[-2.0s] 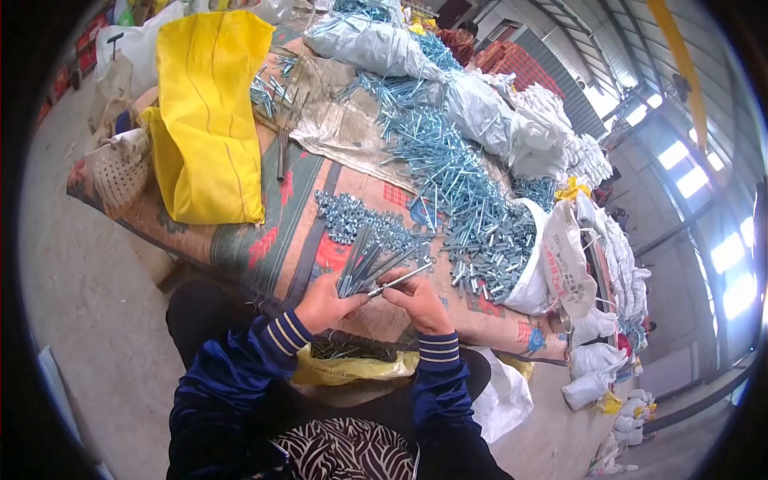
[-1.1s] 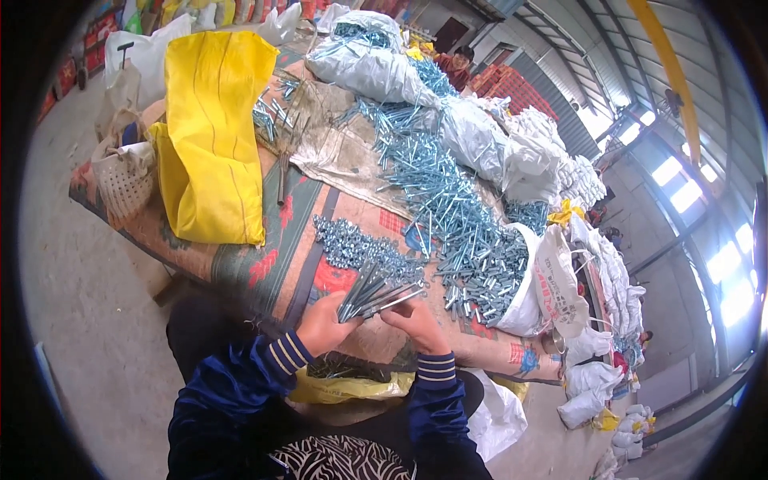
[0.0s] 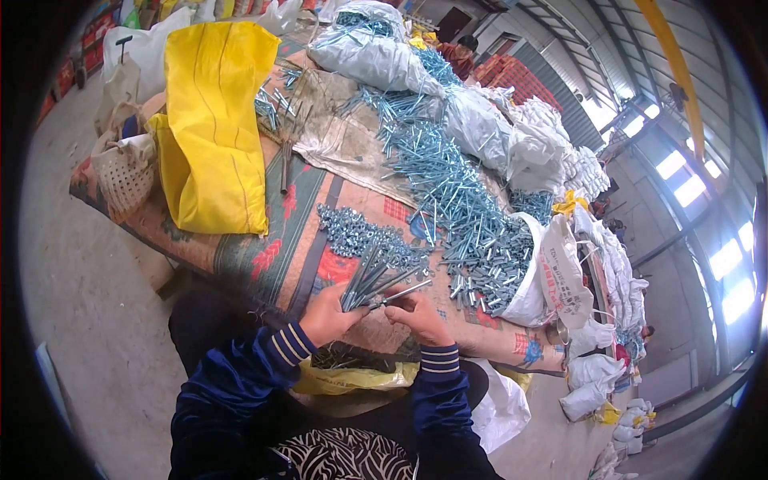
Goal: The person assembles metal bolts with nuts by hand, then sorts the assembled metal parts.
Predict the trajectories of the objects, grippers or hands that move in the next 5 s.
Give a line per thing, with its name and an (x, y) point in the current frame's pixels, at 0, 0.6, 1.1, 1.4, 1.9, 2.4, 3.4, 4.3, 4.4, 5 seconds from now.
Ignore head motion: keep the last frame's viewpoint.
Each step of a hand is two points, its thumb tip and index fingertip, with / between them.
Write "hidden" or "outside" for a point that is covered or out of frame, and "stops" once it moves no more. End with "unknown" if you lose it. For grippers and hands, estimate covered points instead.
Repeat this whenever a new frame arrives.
left hand: (366, 314)/(371, 295) (370, 312)/(373, 294) (371, 309)/(367, 297) (367, 305)/(365, 310) (368, 300)/(363, 292) (367, 302)/(360, 297) (367, 307)/(364, 296) (368, 304)/(366, 309) (368, 305)/(366, 309) (365, 301)/(362, 290)
right hand: (381, 304)/(379, 302) (383, 307)/(381, 299) (382, 300)/(380, 301) (396, 295)/(393, 295) (392, 290)/(391, 294) (395, 290)/(394, 297) (395, 302)/(393, 292) (391, 302)/(389, 295) (391, 302)/(388, 297) (386, 293)/(385, 289)

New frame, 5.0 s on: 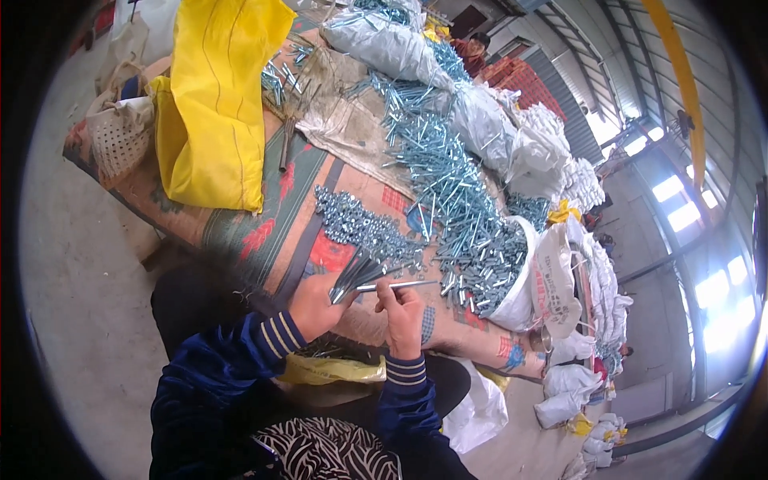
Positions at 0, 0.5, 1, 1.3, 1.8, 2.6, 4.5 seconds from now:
bunch of long metal bolts: (353, 276) (327, 252) (320, 254) (321, 250) (332, 262) (344, 271) (339, 272)
long metal bolt: hidden (350, 249) (352, 255) (355, 248) (364, 268) (379, 284) (377, 288)
left hand: (358, 292)/(356, 279) (342, 277)/(340, 275) (337, 281)/(338, 278) (338, 277)/(338, 279) (344, 288)/(342, 288) (351, 301)/(349, 300) (352, 302)/(349, 299)
right hand: (380, 284)/(378, 281) (340, 356)/(343, 353) (334, 378)/(329, 376) (362, 337)/(360, 329) (440, 289)/(446, 287) (424, 276)/(419, 267) (407, 278)/(405, 268)

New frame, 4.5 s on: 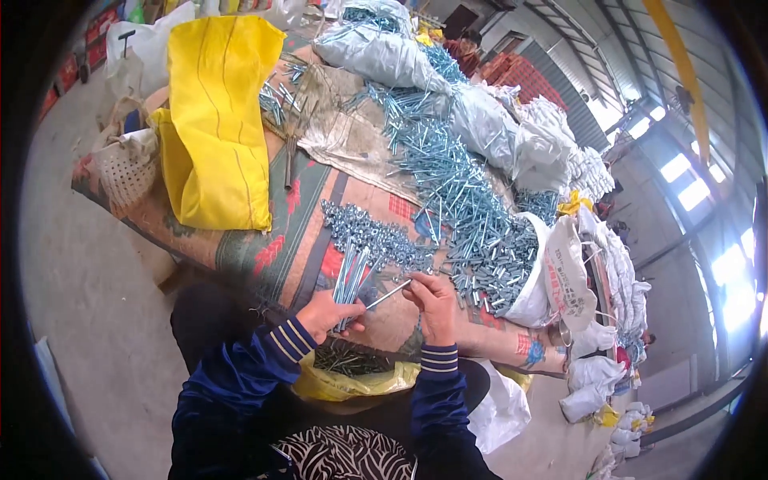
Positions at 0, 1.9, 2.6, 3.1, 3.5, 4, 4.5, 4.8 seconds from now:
bunch of long metal bolts: (349, 282) (355, 264) (349, 270) (352, 274) (366, 286) (360, 288) stops
long metal bolt: (388, 295) (401, 284) (394, 287) (395, 291) (400, 294) hidden hidden hidden
short metal sleeve: hidden hidden hidden hidden hidden (447, 287) (414, 283) (405, 289)
right hand: (416, 282)/(414, 273) (412, 271)/(402, 264) (396, 279)/(394, 274) (393, 291)/(388, 285) (380, 297)/(379, 291) (454, 294)/(456, 288) (423, 285)/(421, 278) (406, 298)/(410, 279)

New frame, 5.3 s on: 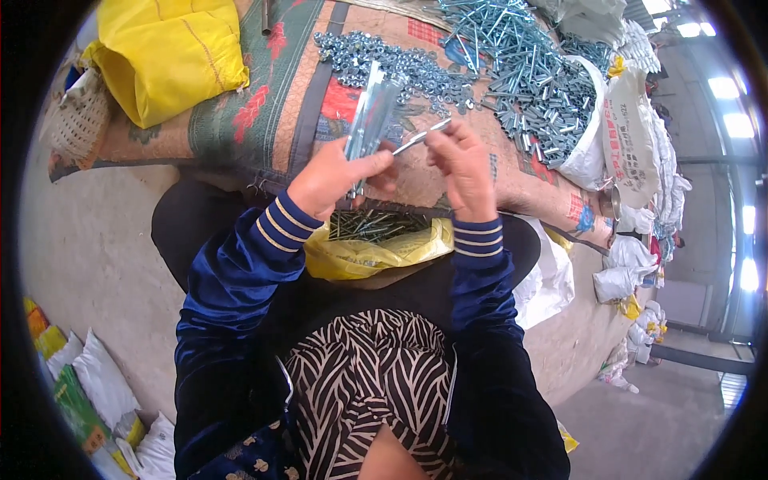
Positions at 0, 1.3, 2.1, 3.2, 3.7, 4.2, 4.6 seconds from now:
bunch of long metal bolts: (370, 122) (332, 118) (348, 109) (321, 106) (319, 107) (336, 115) (340, 115)
long metal bolt: (420, 138) (384, 109) (402, 121) (373, 95) (373, 93) (393, 117) (397, 119)
left hand: (390, 160)/(390, 160) (360, 134)/(363, 142) (374, 142)/(372, 146) (357, 123)/(354, 122) (356, 123)/(353, 122) (365, 141)/(363, 143) (371, 142)/(367, 145)
right hand: (424, 139)/(424, 128) (486, 123)/(489, 117) (447, 101)/(442, 96) (400, 98)/(412, 97) (432, 124)/(433, 119) (428, 116)/(426, 112) (431, 107)/(432, 99)

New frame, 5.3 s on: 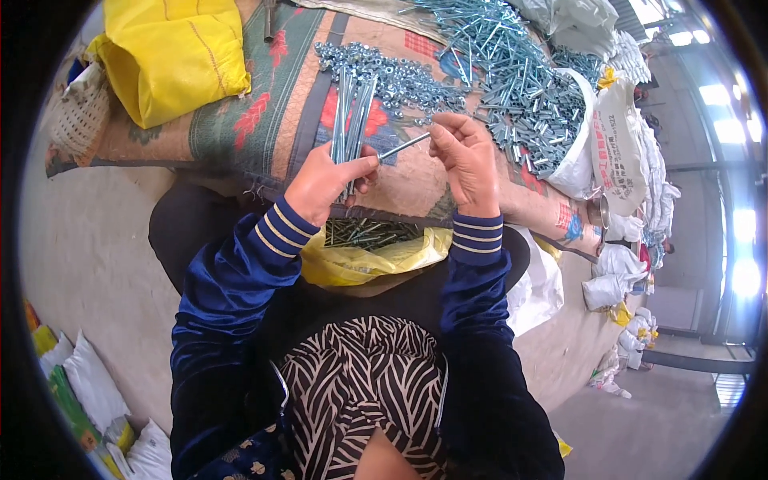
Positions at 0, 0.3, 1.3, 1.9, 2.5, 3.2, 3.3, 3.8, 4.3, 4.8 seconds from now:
bunch of long metal bolts: (349, 126) (340, 120) (365, 129) (364, 129) (370, 133) (365, 129) (365, 139) (333, 158) (340, 177) (329, 163)
long metal bolt: (406, 145) (409, 145) (421, 140) (419, 140) (425, 143) (422, 145) (425, 153) (437, 180) hidden hidden
short metal sleeve: hidden hidden (390, 154) (389, 155) (390, 156) (390, 160) (389, 170) (422, 190) hidden hidden
left hand: (373, 161)/(372, 157) (369, 142)/(374, 141) (379, 166)/(374, 159) (379, 172)/(373, 162) (380, 169)/(376, 160) (380, 175)/(375, 167) (378, 183)/(371, 179) (357, 194)/(346, 194) (357, 205)/(361, 200) (344, 187)/(344, 191)
right hand: (435, 128)/(438, 119) (388, 148)/(391, 146) (428, 130)/(423, 124) (420, 128)/(419, 120) (418, 129)/(411, 136) (417, 144)/(418, 136) (425, 140)/(413, 142) (405, 199)/(421, 199) (383, 269)/(382, 256) (492, 122)/(493, 114)

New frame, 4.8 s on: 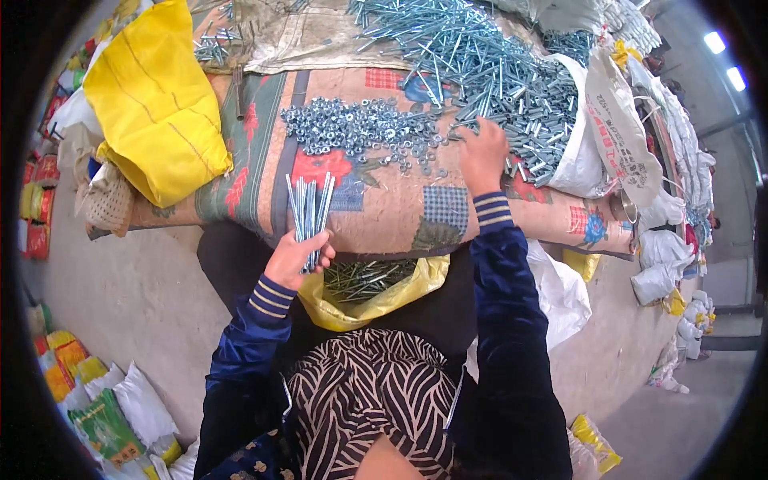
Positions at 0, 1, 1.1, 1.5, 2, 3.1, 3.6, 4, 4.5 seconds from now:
bunch of long metal bolts: (310, 216) (344, 195) (344, 197) (323, 193) (314, 202) (337, 193) (316, 187) (327, 194) (323, 191)
long metal bolt: hidden (380, 193) (388, 195) (375, 198) (354, 193) (379, 191) (359, 180) (372, 192) (376, 194)
short metal sleeve: hidden (409, 164) (421, 166) hidden hidden hidden hidden hidden (355, 214)
left hand: (324, 235)/(328, 237) (359, 218)/(363, 223) (357, 225)/(360, 228) (347, 204)/(355, 204) (336, 219)/(341, 221) (358, 214)/(360, 216) (340, 207)/(344, 207) (346, 217)/(350, 217) (344, 208)/(350, 212)
right hand: (469, 137)/(469, 128) (420, 164)/(407, 155) (419, 175)/(405, 162) (350, 223)/(349, 215) (433, 173)/(437, 168) (402, 171)/(400, 161) (392, 165)/(391, 157) (396, 168)/(392, 162) (375, 198)/(372, 188)

